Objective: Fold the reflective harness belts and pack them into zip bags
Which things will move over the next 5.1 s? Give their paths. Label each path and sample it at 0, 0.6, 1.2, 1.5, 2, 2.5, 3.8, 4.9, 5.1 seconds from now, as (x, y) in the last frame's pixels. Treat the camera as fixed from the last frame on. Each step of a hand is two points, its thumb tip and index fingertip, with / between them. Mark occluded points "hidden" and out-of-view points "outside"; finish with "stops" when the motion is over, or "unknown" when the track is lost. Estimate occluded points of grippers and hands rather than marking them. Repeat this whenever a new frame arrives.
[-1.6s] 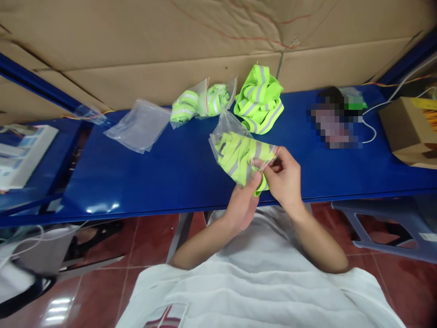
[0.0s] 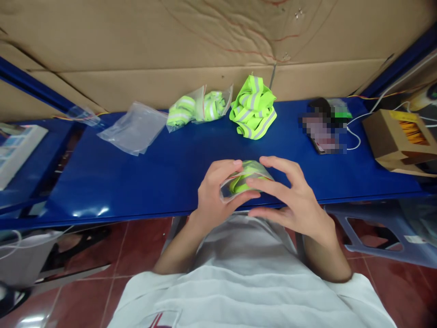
clear zip bag with folded neon harness belt: (246, 179) (249, 179) (260, 190) (256, 188) (248, 182) (250, 186) (256, 185) stops
left hand: (258, 196)/(241, 164) (256, 192)/(254, 159) (252, 188)/(268, 181) (249, 185)/(241, 168) (252, 193)/(223, 178) (235, 178)/(222, 175) (231, 174)/(228, 171) (235, 178)/(237, 180) (235, 175)/(237, 176)
right hand: (253, 213)/(250, 181) (268, 199)/(259, 180) (277, 203)/(279, 178) (265, 202)/(273, 175) (264, 186)/(276, 169) (282, 180)/(282, 181) (284, 178)/(284, 177) (280, 182)/(281, 179) (280, 182)/(282, 180)

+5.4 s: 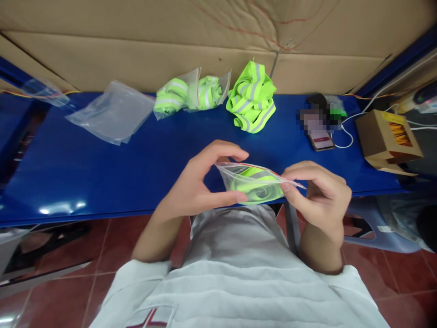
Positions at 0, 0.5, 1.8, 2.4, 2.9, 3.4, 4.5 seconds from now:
clear zip bag with folded neon harness belt: (255, 183) (253, 183) (253, 197) (254, 208) (255, 204) (258, 200) (263, 206)
left hand: (250, 195)/(248, 161) (252, 183)/(250, 167) (259, 205)/(263, 188) (263, 217)/(269, 205) (256, 203)/(268, 205) (255, 192)/(258, 190) (259, 202)/(265, 200)
right hand: (278, 184)/(283, 184) (278, 182)/(281, 179) (268, 199)/(272, 202) (266, 207)/(268, 208) (268, 202)/(263, 205) (274, 195)/(272, 197) (271, 199)/(273, 205)

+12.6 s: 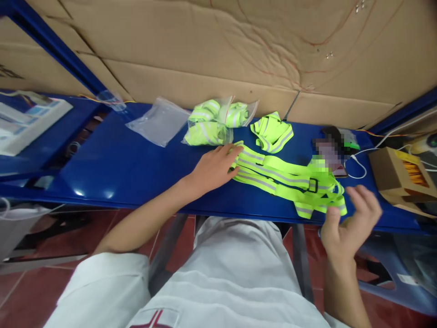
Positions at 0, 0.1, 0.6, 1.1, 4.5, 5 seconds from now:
neon reflective harness belt with black buckle: (290, 180) (290, 180) (278, 190) (280, 207) hidden (249, 171)
left hand: (237, 171)/(245, 152) (231, 164)/(240, 148) (227, 187)/(223, 169) (243, 216)/(254, 207) unknown

